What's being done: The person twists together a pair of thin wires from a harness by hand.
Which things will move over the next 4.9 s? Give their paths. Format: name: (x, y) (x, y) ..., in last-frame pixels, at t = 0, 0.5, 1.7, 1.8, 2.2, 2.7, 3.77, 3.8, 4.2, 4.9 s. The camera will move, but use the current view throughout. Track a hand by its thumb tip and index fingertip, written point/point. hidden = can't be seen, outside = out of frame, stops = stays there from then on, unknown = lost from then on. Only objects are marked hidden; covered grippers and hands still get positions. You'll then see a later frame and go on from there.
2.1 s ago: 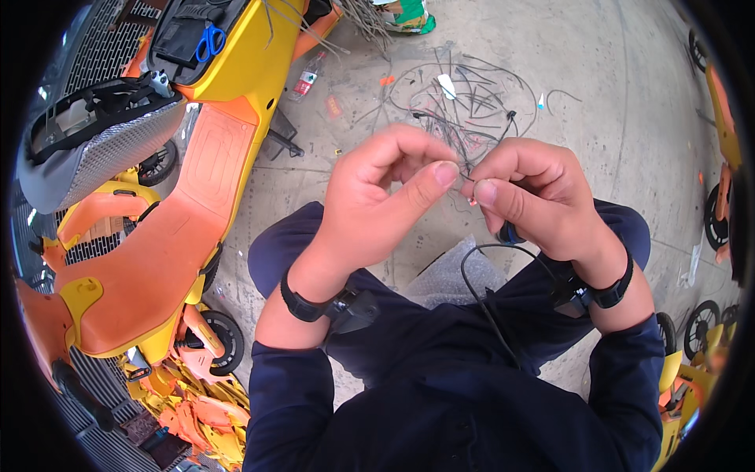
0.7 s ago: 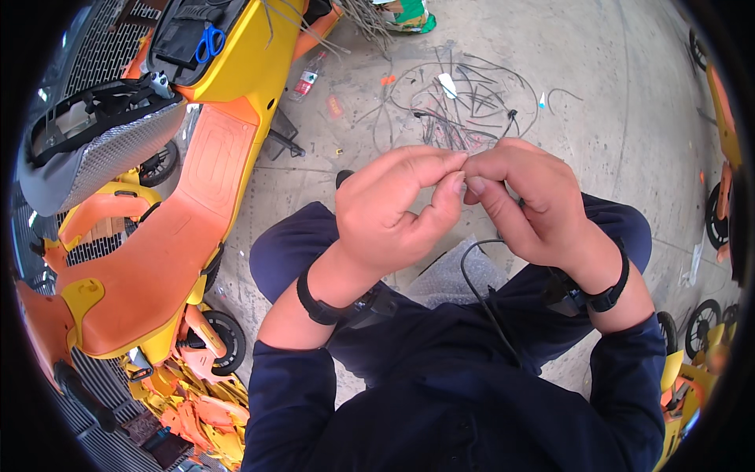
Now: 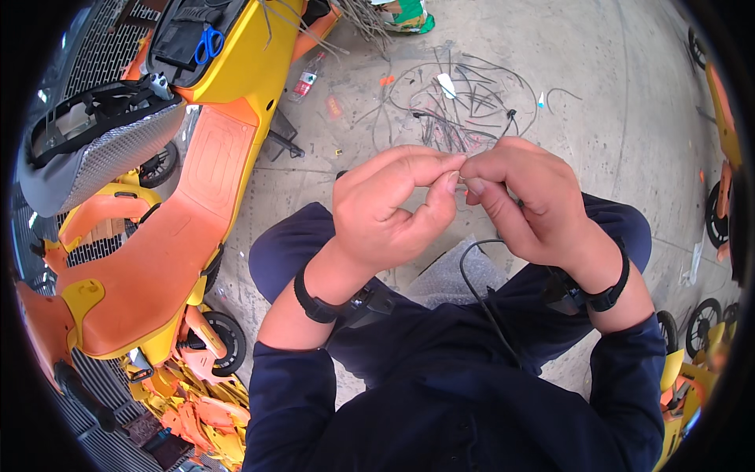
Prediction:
left hand: (449, 176)/(454, 159) (451, 175)/(450, 155) (436, 182)/(437, 185) (437, 185)/(437, 189) (443, 180)/(439, 184) (450, 181)/(460, 163) (435, 183)/(439, 165) (437, 180)/(440, 164) (435, 176)/(436, 170) (437, 161)/(432, 168)
right hand: (480, 185)/(469, 174) (485, 183)/(472, 170) (473, 187)/(461, 185) (473, 187)/(460, 188) (477, 180)/(465, 181) (486, 173)/(478, 171) (481, 192)/(469, 181) (482, 189)/(470, 177) (482, 169)/(478, 158) (474, 174)/(467, 167)

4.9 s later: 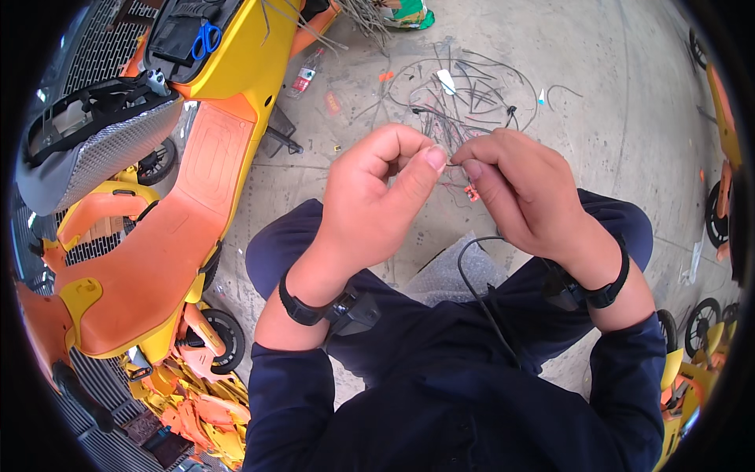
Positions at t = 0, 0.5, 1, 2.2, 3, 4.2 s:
thin black harness wires with orange connector: (458, 168) (465, 167) (457, 174) (459, 189) (468, 223) (480, 179)
left hand: (436, 156)/(431, 162) (449, 172)/(448, 147) (433, 180)/(443, 167) (455, 199)/(445, 200) (451, 210)/(444, 238) (473, 187)/(469, 143)
right hand: (474, 169)/(467, 162) (476, 168)/(466, 174) (474, 183)/(471, 171) (478, 199)/(467, 212) (490, 215)/(468, 238) (517, 175)/(498, 206)

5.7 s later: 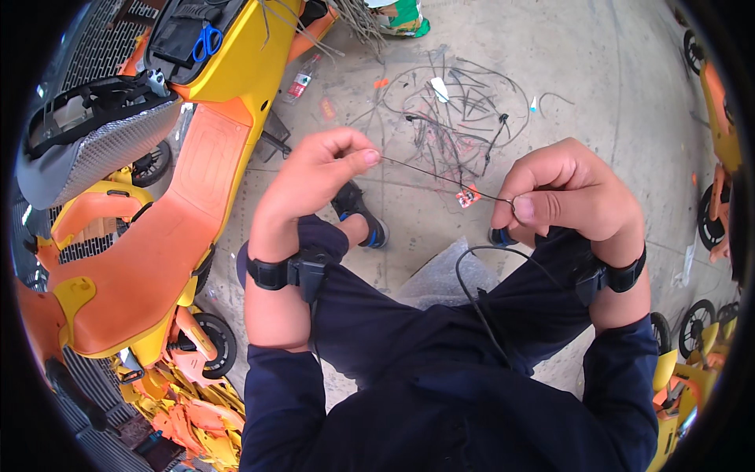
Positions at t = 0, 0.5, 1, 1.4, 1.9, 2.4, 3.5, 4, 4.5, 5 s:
thin black harness wires with orange connector: (458, 184) (448, 174) (444, 183) (446, 188) (450, 186) (452, 182) (462, 151) (469, 155) (458, 176) (453, 195)
left hand: (375, 156)/(375, 159) (446, 199)/(416, 193) (444, 192)/(437, 182) (440, 187)/(442, 192) (429, 178)/(440, 182) (417, 170)/(440, 182) unknown
right hand: (514, 206)/(497, 216) (464, 183)/(451, 195) (450, 198)/(442, 210) (456, 194)/(443, 204) (475, 192)/(457, 205) (484, 193)/(467, 203) (488, 149)/(459, 156) (487, 151)/(463, 161) (481, 167)/(464, 177) (467, 201)/(458, 209)

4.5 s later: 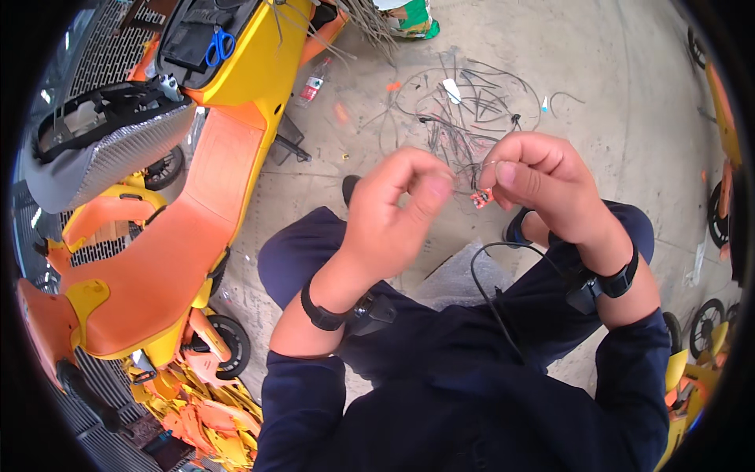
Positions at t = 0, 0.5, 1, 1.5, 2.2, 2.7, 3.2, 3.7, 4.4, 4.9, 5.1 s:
thin black harness wires with orange connector: (475, 179) (470, 197) (472, 214) (472, 209) (489, 184) (474, 167) (473, 169) (469, 166) (478, 183) (465, 176) (463, 174)
left hand: (442, 176)/(446, 181) (463, 194)/(460, 211) (451, 196)/(457, 229) (441, 188)/(446, 226) (446, 188)/(471, 158) (437, 178)/(443, 166) (435, 182)/(440, 173) (416, 168)/(414, 151) (461, 197)/(459, 188) (440, 181)/(445, 164) (441, 172)/(442, 156)
right hand: (498, 170)/(481, 180) (484, 203)/(475, 211) (490, 207)/(475, 233) (507, 202)/(480, 230) (533, 160)/(510, 200) (511, 161)/(498, 164) (510, 163)/(496, 143) (499, 167)/(495, 171) (491, 177)/(498, 176) (476, 194)/(462, 205) (472, 188)/(460, 194)

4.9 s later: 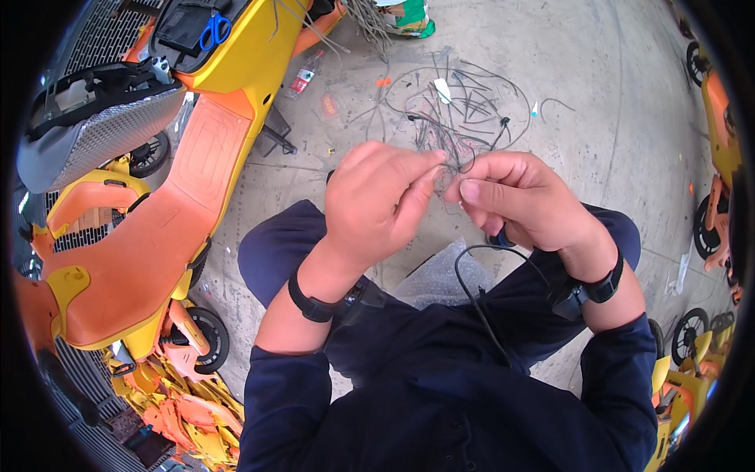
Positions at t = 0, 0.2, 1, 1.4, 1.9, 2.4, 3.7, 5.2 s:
thin black harness wires with orange connector: (454, 171) (452, 169) (450, 204) (454, 222) (456, 212) (465, 187) (447, 180) (458, 164)
left hand: (428, 175)/(435, 158) (430, 166)/(432, 151) (445, 211)/(432, 212) (443, 204)/(442, 235) (420, 175)/(438, 242) (425, 180)/(451, 154) (434, 176)/(431, 172) (437, 170)/(440, 153)
right hand: (465, 189)/(449, 201) (461, 184)/(448, 189) (463, 221)/(458, 225) (471, 235)/(452, 246) (495, 233)/(469, 249) (511, 202)/(488, 222) (465, 185)/(457, 182) (475, 173)/(458, 169)

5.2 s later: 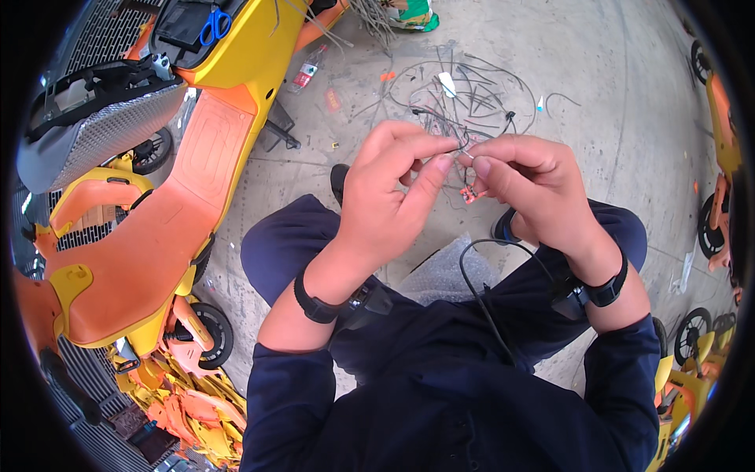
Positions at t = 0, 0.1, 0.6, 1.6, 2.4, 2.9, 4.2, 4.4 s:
thin black harness wires with orange connector: (465, 158) (463, 160) (464, 164) (454, 178) (482, 185) (477, 175) (464, 174) (463, 183)
left hand: (443, 164)/(446, 147) (450, 166)/(450, 147) (457, 172)/(458, 159) (425, 155)/(444, 168) (467, 194)/(471, 162) (457, 192)/(455, 184) (459, 187)/(445, 171) (459, 198)/(446, 189)
right hand: (482, 168)/(465, 164) (480, 171)/(468, 162) (464, 182)/(456, 194) (473, 200)/(450, 201) (514, 183)/(494, 199) (497, 161)/(487, 155) (472, 186)/(465, 186) (467, 204)/(462, 204)

